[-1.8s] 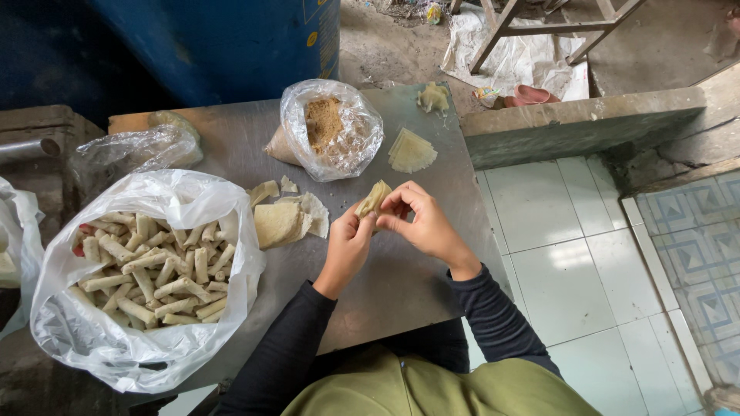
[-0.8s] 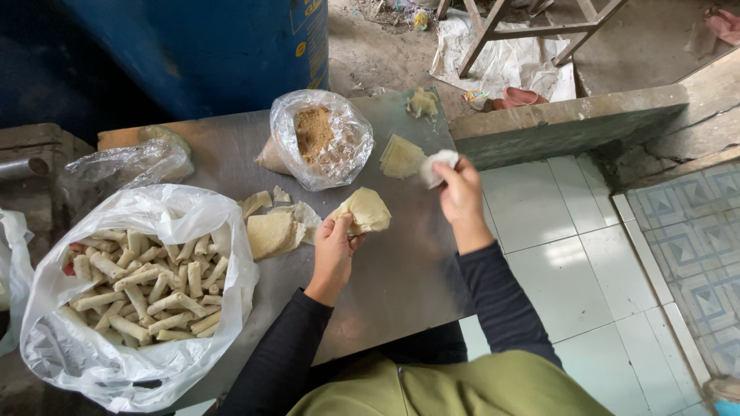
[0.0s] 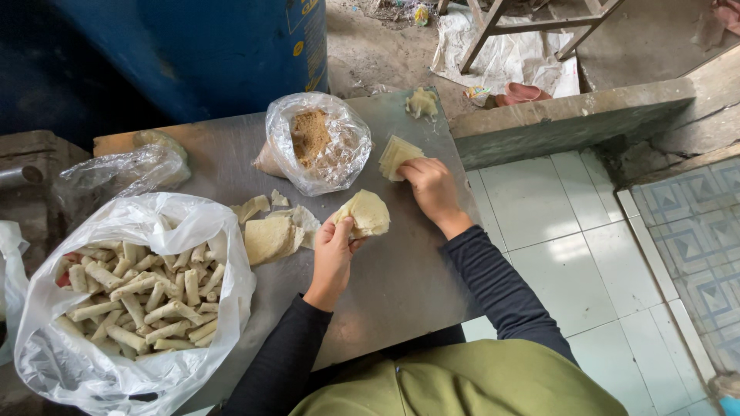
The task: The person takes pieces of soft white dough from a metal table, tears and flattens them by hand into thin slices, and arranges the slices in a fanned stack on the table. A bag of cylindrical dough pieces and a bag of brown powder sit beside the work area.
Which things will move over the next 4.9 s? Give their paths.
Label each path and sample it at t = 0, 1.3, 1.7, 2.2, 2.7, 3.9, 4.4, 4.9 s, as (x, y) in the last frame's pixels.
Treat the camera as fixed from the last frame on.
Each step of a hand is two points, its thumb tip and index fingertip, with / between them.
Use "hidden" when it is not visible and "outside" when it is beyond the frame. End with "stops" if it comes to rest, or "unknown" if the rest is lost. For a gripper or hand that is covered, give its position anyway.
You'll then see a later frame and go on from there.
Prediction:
bunch of thin dough sheets: (363, 214) (367, 217) (365, 216) (366, 217) (371, 218) (375, 223) (366, 217) (365, 215)
thin dough sheet: hidden (433, 166) (409, 167) (408, 168) (405, 173) hidden hidden hidden
thin dough sheet: hidden hidden hidden hidden hidden (401, 203) (407, 175) (406, 174)
left hand: (348, 217)/(358, 207) (351, 220)/(362, 211) (349, 220)/(361, 210) (350, 220)/(361, 211) (357, 221)/(372, 213) (355, 225)/(373, 214) (342, 221)/(358, 211) (342, 220)/(359, 210)
right hand: (410, 176)/(402, 172) (435, 161)/(434, 158) (411, 187)/(402, 178) (408, 191)/(399, 180) (397, 226)/(398, 208) (407, 203)/(404, 200) (417, 185)/(408, 177) (411, 197)/(401, 186)

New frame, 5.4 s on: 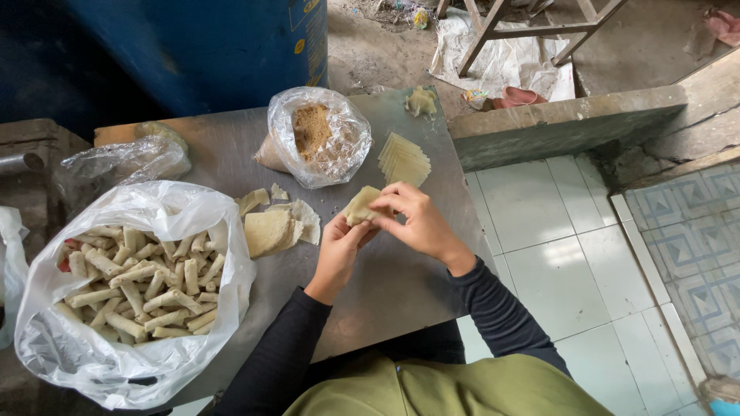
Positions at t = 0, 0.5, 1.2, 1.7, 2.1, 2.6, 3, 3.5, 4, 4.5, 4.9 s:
bunch of thin dough sheets: (362, 206) (363, 215) (356, 207) (366, 206) (366, 211) (362, 212) (356, 208) (358, 208) (363, 213) (342, 217) (365, 229)
thin dough sheet: hidden (383, 204) (407, 169) (408, 169) hidden hidden hidden hidden hidden hidden hidden
thin dough sheet: hidden hidden hidden hidden (377, 206) (404, 182) (405, 172) (405, 174) hidden hidden hidden
torn dough sheet: hidden hidden hidden hidden hidden hidden hidden hidden hidden (329, 202) (346, 201)
left hand: (367, 221)/(372, 205) (368, 219)/(370, 207) (353, 211)/(357, 202) (365, 220)/(366, 202) (369, 222)/(373, 205) (355, 214)/(358, 204) (347, 209)/(349, 200) (352, 211)/(355, 199) (360, 217)/(363, 207) (359, 220)/(363, 219) (355, 220)/(362, 208)
right hand: (378, 219)/(375, 203) (389, 211)/(387, 210) (416, 191)/(407, 184) (394, 206)/(394, 190) (388, 206)/(384, 205) (421, 184)/(416, 179) (419, 189)/(408, 184) (407, 197)/(401, 184) (417, 191)/(411, 190) (338, 203)/(338, 201) (351, 196)/(352, 195)

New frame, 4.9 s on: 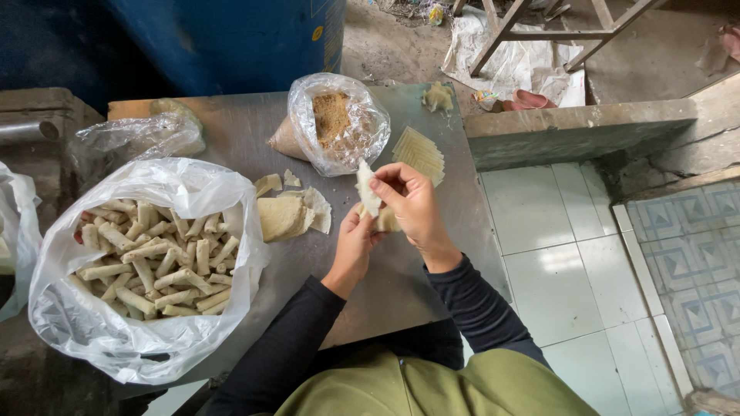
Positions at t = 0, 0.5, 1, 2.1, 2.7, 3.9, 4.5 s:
bunch of thin dough sheets: (382, 218) (378, 215) (380, 200) (378, 207) (373, 204) (391, 202) (382, 209)
torn dough sheet: (367, 188) (374, 193) (332, 208) stops
thin dough sheet: hidden hidden hidden (396, 206) (442, 163) (438, 182) hidden
left hand: (372, 208)/(379, 197) (342, 200)/(379, 195) (347, 201)/(381, 192) (388, 215)/(384, 198) (370, 205)/(372, 194) (387, 221)/(395, 199) (377, 207)/(380, 196)
right hand: (374, 183)/(375, 182) (381, 184)/(378, 182) (395, 219)/(396, 200) (403, 212)/(399, 207) (455, 172)/(449, 162) (401, 220)/(400, 210) (443, 185)/(439, 177)

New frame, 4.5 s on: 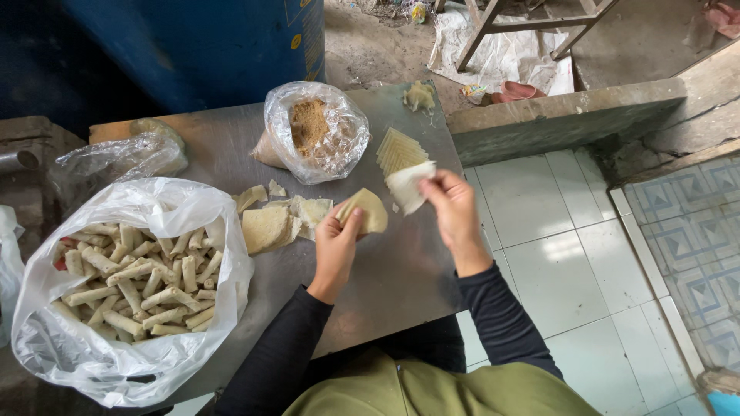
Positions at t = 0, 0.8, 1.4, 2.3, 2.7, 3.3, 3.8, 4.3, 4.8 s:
thin dough sheet: hidden hidden hidden (434, 180) (422, 187) (421, 191) hidden hidden hidden
thin dough sheet: hidden hidden hidden hidden hidden hidden hidden (430, 176) (421, 192)
left hand: (359, 209)/(362, 198) (354, 207)/(359, 194) (359, 211)/(376, 196) (354, 207)/(357, 194) (358, 208)/(360, 195) (352, 209)/(378, 198) (378, 223)/(378, 200) (355, 209)/(358, 192) (357, 209)/(360, 192)
right hand: (423, 182)/(419, 175) (420, 205)/(410, 193) (387, 220)/(384, 213) (441, 193)/(427, 179) (422, 209)/(414, 192) (387, 232)/(389, 215) (390, 222)/(390, 221) (450, 191)/(436, 180) (426, 214)/(415, 202)

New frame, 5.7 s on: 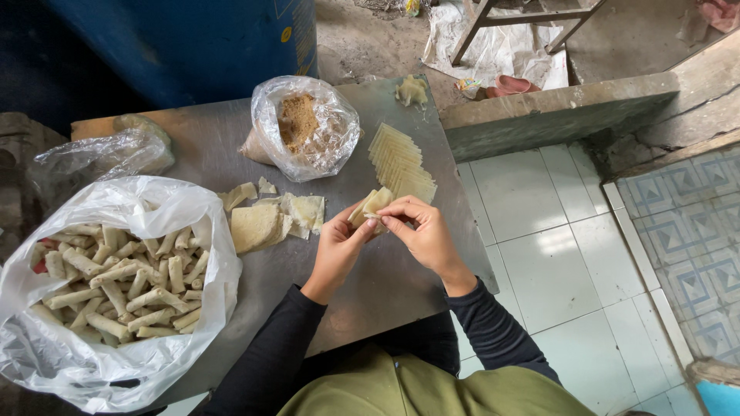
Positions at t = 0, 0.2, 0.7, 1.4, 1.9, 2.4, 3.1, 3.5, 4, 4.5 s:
bunch of thin dough sheets: (371, 208) (370, 206) (368, 213) (351, 199) (362, 201) (372, 205) (358, 198) (369, 203) (375, 216) (374, 220)
thin dough sheet: hidden hidden (390, 208) (410, 195) (411, 195) hidden hidden hidden hidden hidden
thin dough sheet: hidden hidden hidden hidden hidden hidden hidden hidden (386, 216) (403, 211)
left hand: (373, 221)/(373, 196) (368, 218)/(372, 196) (364, 217)/(370, 199) (341, 205)/(346, 188) (352, 211)/(358, 192) (357, 214)/(366, 196) (348, 208)/(354, 187) (354, 212)/(365, 193) (382, 230)/(383, 203) (363, 216)/(373, 205)
right hand: (386, 220)/(380, 215) (381, 226)/(378, 221) (390, 219)/(392, 206) (418, 209)/(407, 201) (397, 220)/(403, 200) (421, 186)/(415, 182) (421, 219)/(411, 211) (408, 221)/(407, 206) (393, 218)/(388, 215) (407, 212)/(404, 203)

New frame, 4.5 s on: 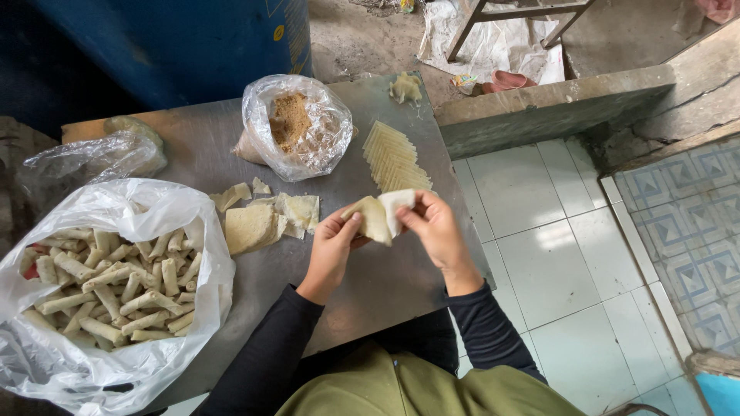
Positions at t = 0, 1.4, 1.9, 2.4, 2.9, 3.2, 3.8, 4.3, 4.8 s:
bunch of thin dough sheets: (369, 218) (378, 212) (369, 217) (352, 198) (362, 202) (368, 204) (376, 218) (369, 217) (349, 203)
thin dough sheet: (397, 208) (419, 198) hidden hidden hidden hidden hidden hidden hidden
thin dough sheet: hidden hidden (384, 219) (414, 205) (415, 208) (414, 209) hidden hidden hidden
thin dough sheet: hidden hidden hidden hidden hidden hidden hidden (409, 207) (396, 220)
left hand: (357, 214)/(367, 203) (371, 232)/(380, 203) (366, 221)/(377, 214) (342, 207)/(349, 193) (343, 206)/(361, 197) (344, 208)/(368, 201) (371, 224)/(378, 214) (356, 216)/(359, 216) (330, 204)/(338, 198)
right hand: (401, 210)/(398, 201) (386, 232)/(385, 217) (390, 224)/(390, 222) (429, 212)/(418, 204) (425, 229)/(414, 220) (412, 232)/(410, 222) (394, 222)/(388, 221) (426, 208)/(412, 202) (403, 235)/(401, 220)

